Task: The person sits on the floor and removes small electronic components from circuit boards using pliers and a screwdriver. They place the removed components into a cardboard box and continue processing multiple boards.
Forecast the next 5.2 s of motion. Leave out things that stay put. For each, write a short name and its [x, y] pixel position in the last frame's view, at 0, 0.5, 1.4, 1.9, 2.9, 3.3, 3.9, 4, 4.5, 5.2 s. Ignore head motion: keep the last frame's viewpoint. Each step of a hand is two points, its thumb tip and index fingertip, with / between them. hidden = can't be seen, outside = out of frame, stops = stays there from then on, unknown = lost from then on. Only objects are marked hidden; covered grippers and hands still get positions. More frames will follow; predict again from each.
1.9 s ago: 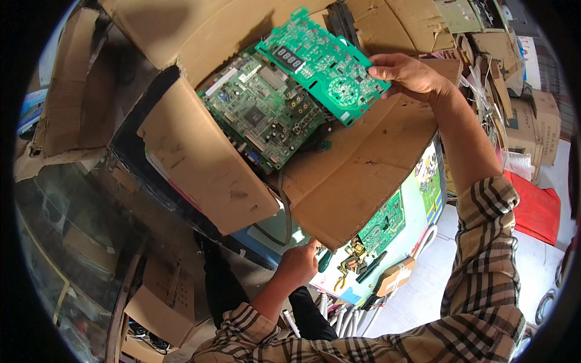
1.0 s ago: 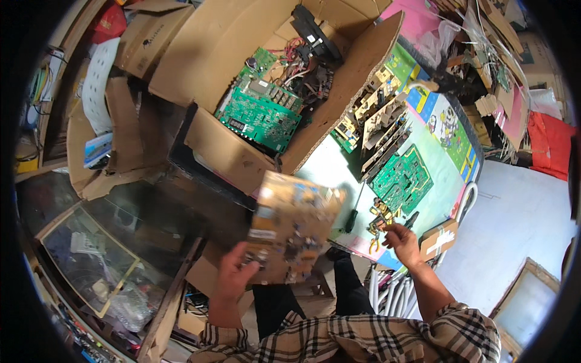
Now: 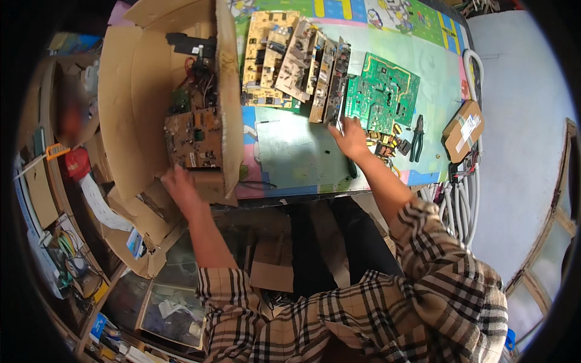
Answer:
bunch of dark and tan circuit boards: [333, 82] [335, 71] [225, 37] [178, 76] [191, 72] stops
bunch of cream circuit boards: [300, 61] [300, 61] hidden hidden [308, 60] [351, 57] [152, 45] [113, 83] [183, 92] [185, 113]
small beige circuit board: [275, 53] [275, 53] [275, 53] [275, 53] [275, 53] [275, 53] [275, 53] [275, 53] [275, 53] [289, 51]
large open cardboard box: [177, 109] [181, 100] [185, 131] [197, 121] [179, 106] [181, 108] [186, 117] [184, 116] [190, 114] [187, 107]
left hand: [174, 168]/[173, 165] [231, 122]/[217, 124] [249, 119]/[248, 127] [248, 117]/[252, 125] [244, 121]/[237, 123] [242, 121]/[232, 122] [249, 119]/[245, 123] [254, 119]/[247, 121] [255, 112]/[254, 105] [248, 118]/[239, 118]
right hand: [331, 128]/[343, 120] [317, 102]/[343, 88] [224, 32]/[223, 17] [182, 96]/[171, 71] [303, 99]/[319, 68] [349, 74]/[370, 63] [158, 67]/[138, 31] [151, 88]/[119, 60] [175, 139]/[163, 118] [285, 81]/[292, 66]

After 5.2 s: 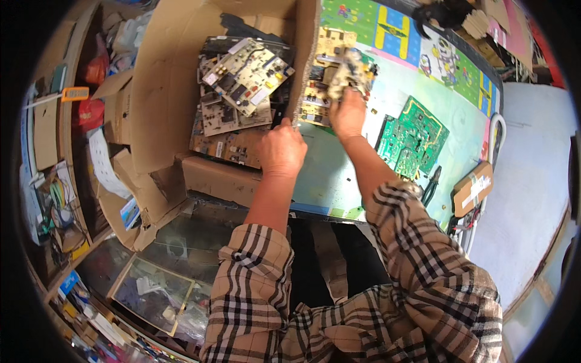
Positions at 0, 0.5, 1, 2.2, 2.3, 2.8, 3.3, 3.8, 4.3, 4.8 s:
small beige circuit board: [350, 75] [371, 23] [250, 45] [254, 29] stops
long yellow circuit board: [321, 77] [321, 77] [321, 77] [365, 81] [396, 74] [253, 49] [233, 62] [237, 57] stops
long green circuit board with heat sinks: hidden [317, 96] [317, 96] [317, 96] [317, 96] [317, 96] [317, 96] [340, 82] [339, 85] [367, 62]
large open cardboard box: [231, 95] [226, 107] [230, 94] [227, 100] [225, 102] [218, 110] [224, 106] [229, 100] [230, 99] [223, 106]
right hand: [335, 102]/[346, 90] [379, 20]/outside [198, 83]/[202, 58] [380, 108]/[383, 109] [413, 113]/[413, 109] [261, 27]/[263, 21] [259, 8]/[262, 1] [318, 118]/[331, 98] [319, 110]/[325, 101] [371, 112]/[372, 88]

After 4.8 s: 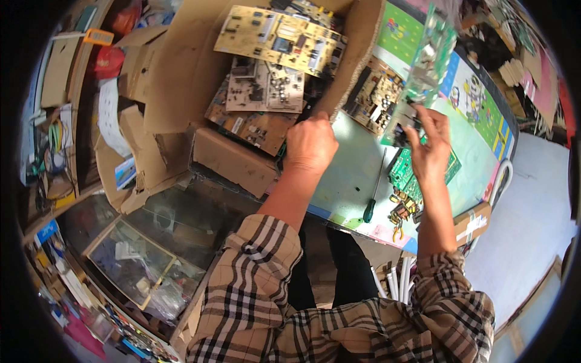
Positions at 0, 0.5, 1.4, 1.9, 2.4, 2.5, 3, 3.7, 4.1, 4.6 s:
long green circuit board with heat sinks: [420, 80] [245, 67] [266, 72] stops
beige circuit board with black heat sink: [376, 95] [376, 95] [376, 95] [382, 94] [379, 94] [379, 94] [418, 86] [242, 97] [253, 97] [253, 97]
large open cardboard box: [259, 82] [252, 85] [268, 77] [275, 72] [276, 72] [275, 75] [259, 81] [255, 81] [271, 73] [280, 63]
left hand: [327, 128]/[320, 121] [331, 129]/[327, 132] [326, 127]/[315, 118] [321, 127]/[313, 123] [325, 127]/[313, 117] [325, 127]/[313, 118] [326, 128]/[317, 120] [336, 128]/[325, 123] [322, 126]/[314, 120] [322, 125]/[309, 115]
right hand: [408, 128]/[415, 105] [283, 80]/[267, 79] [394, 116]/[392, 124] [379, 119]/[381, 122] [374, 119]/[388, 122] [377, 116]/[392, 120] [439, 102]/[449, 107] [264, 87]/[269, 66] [385, 127]/[391, 130] [381, 117]/[380, 125]

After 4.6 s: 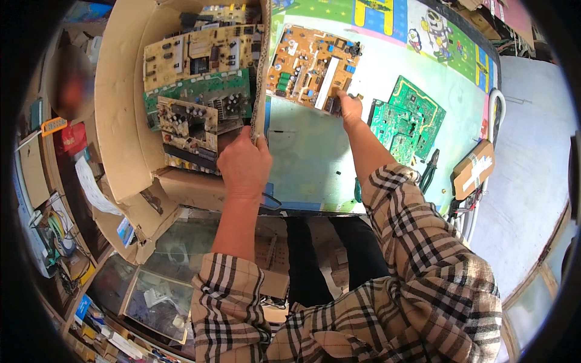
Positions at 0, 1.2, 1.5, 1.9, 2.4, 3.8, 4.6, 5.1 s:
orange circuit board with silver heat sink: [314, 68] [167, 49] [181, 59] [182, 43] stops
small green-backed tan circuit board: [392, 130] [392, 130] [392, 130] [392, 130] [385, 131] [334, 126] hidden hidden
large green-backed yellow circuit board: [416, 111] [416, 111] [416, 111] [416, 111] [416, 111] [406, 118] [358, 151] [335, 156]
large open cardboard box: [186, 100] [187, 103] [192, 103] [190, 87] [188, 97] stops
left hand: [261, 136]/[246, 129] [269, 135]/[265, 133] [268, 129]/[267, 140] [263, 132]/[252, 130] [344, 161]/[329, 140] [325, 130]/[323, 124] [319, 169]/[326, 157] [275, 191]/[291, 170]
right hand: [338, 89]/[343, 97] [205, 21]/[221, 24] [215, 44]/[235, 35] [317, 137]/[319, 131] [404, 149]/[411, 147] [425, 140]/[421, 136] [337, 210]/[340, 204] [370, 249]/[369, 247]

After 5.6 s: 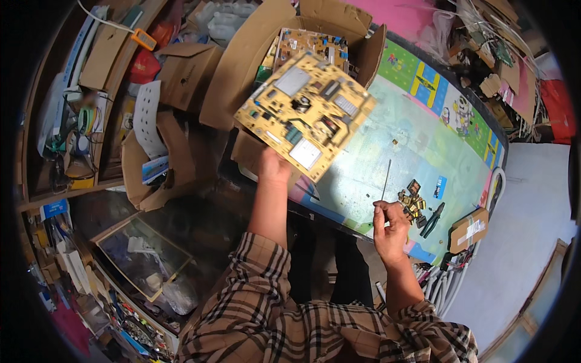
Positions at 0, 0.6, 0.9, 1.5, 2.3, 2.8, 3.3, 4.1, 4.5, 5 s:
large green-backed yellow circuit board: [305, 113] [303, 88] [303, 88] [303, 88] [303, 88] [303, 88] [303, 88] hidden hidden hidden
small yellow transformer: hidden hidden hidden hidden hidden hidden [398, 216] [398, 216] [394, 218] [389, 225]
left hand: [277, 135]/[284, 126] [270, 194]/[273, 193] [289, 219]/[293, 216] [294, 221]/[301, 219] [312, 237]/[318, 235] [312, 239]/[317, 237] [322, 235]/[326, 234] [368, 217]/[370, 217] [367, 213]/[368, 212] [369, 221]/[370, 218]
right hand: [380, 208]/[379, 206] [358, 194]/[356, 193] [336, 188]/[334, 186] [312, 205]/[311, 200] [322, 233]/[323, 228] [333, 244]/[336, 240] [347, 249]/[349, 247] [401, 225]/[404, 223] [397, 220]/[400, 217] [399, 226]/[408, 218]

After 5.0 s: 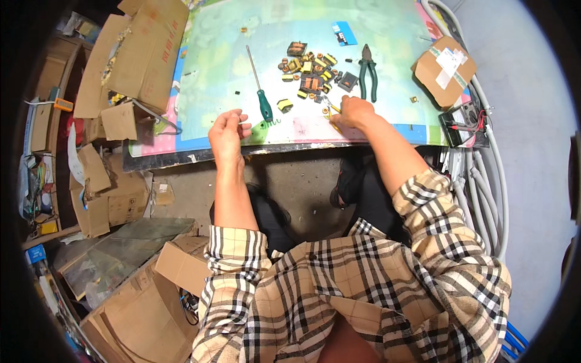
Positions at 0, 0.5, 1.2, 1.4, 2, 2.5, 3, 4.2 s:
yellow-handled pliers: [334, 112] [335, 112] [330, 110] [322, 106] [316, 72] [307, 72] [309, 73] [312, 66]
small copper ring coil: [326, 112] [326, 112] [314, 102] [311, 99] [297, 86] [295, 82] [298, 80] [301, 79]
left hand: [237, 115]/[243, 112] [280, 141]/[281, 145] [317, 116]/[312, 109] [304, 112]/[299, 110] [295, 88]/[300, 88] [293, 92]/[291, 84] [293, 85]/[291, 84] [299, 88]/[298, 80]
right hand: [334, 120]/[347, 106] [331, 118]/[339, 120] [332, 120]/[342, 123] [336, 116]/[340, 123] [310, 86]/[312, 87] [299, 90]/[302, 86] [303, 87]/[304, 82] [306, 82]/[302, 81]

